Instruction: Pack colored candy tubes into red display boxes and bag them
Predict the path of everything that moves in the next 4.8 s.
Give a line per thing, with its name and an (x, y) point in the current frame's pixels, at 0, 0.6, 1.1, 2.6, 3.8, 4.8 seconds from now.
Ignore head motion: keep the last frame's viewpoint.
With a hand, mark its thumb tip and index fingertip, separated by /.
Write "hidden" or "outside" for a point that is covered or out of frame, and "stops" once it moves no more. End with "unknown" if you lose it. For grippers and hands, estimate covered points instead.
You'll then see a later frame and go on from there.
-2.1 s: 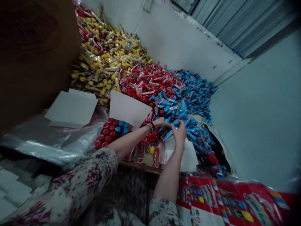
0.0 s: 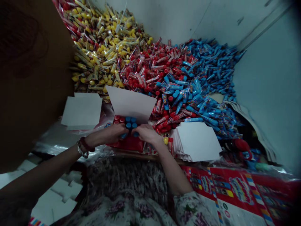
bunch of blue candy tubes: (123, 135) (119, 129) hidden (124, 141) (122, 134) (122, 134)
blue candy tube: (135, 134) (148, 148) (137, 140) (133, 137) stops
blue candy tube: hidden hidden hidden hidden (170, 106) (128, 147)
right hand: (139, 133)/(131, 133) (148, 131)/(147, 133) (142, 143)/(135, 139) (154, 137)/(149, 133) (166, 107)/(169, 106) (137, 149)/(137, 148)

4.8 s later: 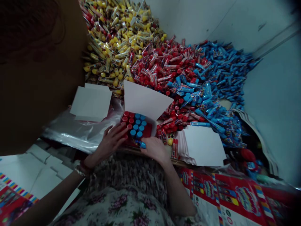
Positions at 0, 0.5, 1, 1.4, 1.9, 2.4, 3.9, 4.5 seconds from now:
blue candy tube: (141, 144) (133, 139) (128, 142) (147, 138) (141, 143) (141, 135) (141, 139) (141, 139)
left hand: (124, 137)/(128, 128) (127, 139)/(134, 130) (126, 139)/(132, 129) (135, 139)/(140, 128) (134, 139)/(140, 130) (134, 141)/(139, 130) (136, 72)/(143, 64) (128, 81)/(105, 44)
right hand: (143, 147)/(143, 146) (131, 141)/(132, 136) (130, 142)/(129, 135) (153, 136)/(149, 134) (140, 144)/(140, 139) (137, 145)/(138, 141) (201, 93)/(199, 92) (178, 99)/(180, 91)

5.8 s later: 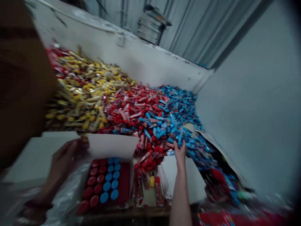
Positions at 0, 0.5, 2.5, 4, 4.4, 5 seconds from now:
bunch of yellow candy tubes: hidden hidden (90, 116) (121, 161) (126, 161) (125, 158)
left hand: (80, 142)/(85, 137) (98, 124)/(95, 121) (91, 119)/(91, 113) (119, 166)/(124, 163) (123, 166)/(125, 166) (129, 163)/(132, 158)
right hand: (174, 140)/(180, 139) (157, 127)/(159, 124) (102, 113)/(102, 108) (131, 165)/(125, 165) (130, 165)/(128, 164) (125, 165)/(127, 151)

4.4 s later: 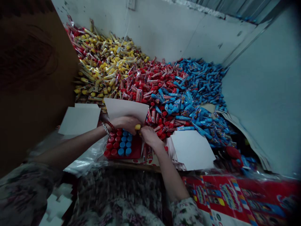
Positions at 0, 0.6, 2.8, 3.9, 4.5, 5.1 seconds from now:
bunch of yellow candy tubes: (137, 127) (136, 125) (108, 131) (117, 134) (113, 132) (133, 134)
left hand: (134, 131)/(136, 131) (140, 129)/(142, 126) (117, 133)/(113, 127) (126, 135)/(121, 130) (122, 134)/(118, 128) (134, 134)/(136, 130)
right hand: (141, 132)/(139, 132) (137, 131)/(138, 121) (135, 130)/(133, 128) (137, 133)/(134, 129) (137, 132)/(134, 128) unknown

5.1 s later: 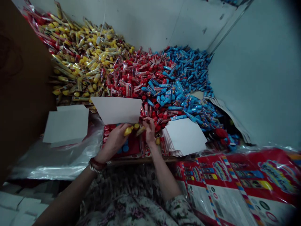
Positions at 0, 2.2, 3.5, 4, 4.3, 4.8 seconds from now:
bunch of yellow candy tubes: (128, 131) (132, 132) (122, 131) (123, 132) (137, 135) (136, 132)
left hand: (130, 131)/(131, 127) (132, 132)/(136, 133) (126, 133)/(122, 128) (127, 135)/(123, 129) (136, 138)/(130, 128) (120, 130)/(119, 123)

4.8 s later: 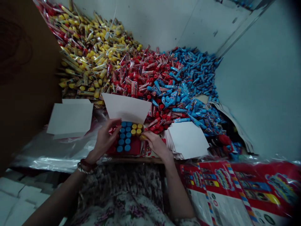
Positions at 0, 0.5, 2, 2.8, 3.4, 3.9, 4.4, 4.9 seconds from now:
yellow candy tube: hidden hidden hidden hidden hidden (157, 83) (146, 137) (139, 134)
bunch of yellow candy tubes: hidden hidden hidden hidden hidden hidden (72, 96) (114, 150)
left hand: (123, 128)/(123, 121) (128, 146)/(132, 137) unknown
right hand: (147, 138)/(141, 134) (141, 139)/(131, 136) (138, 140)/(134, 141) (135, 78)/(133, 79) (108, 85)/(108, 85) (161, 77)/(158, 82) (148, 138)/(145, 135) (142, 138)/(139, 135)

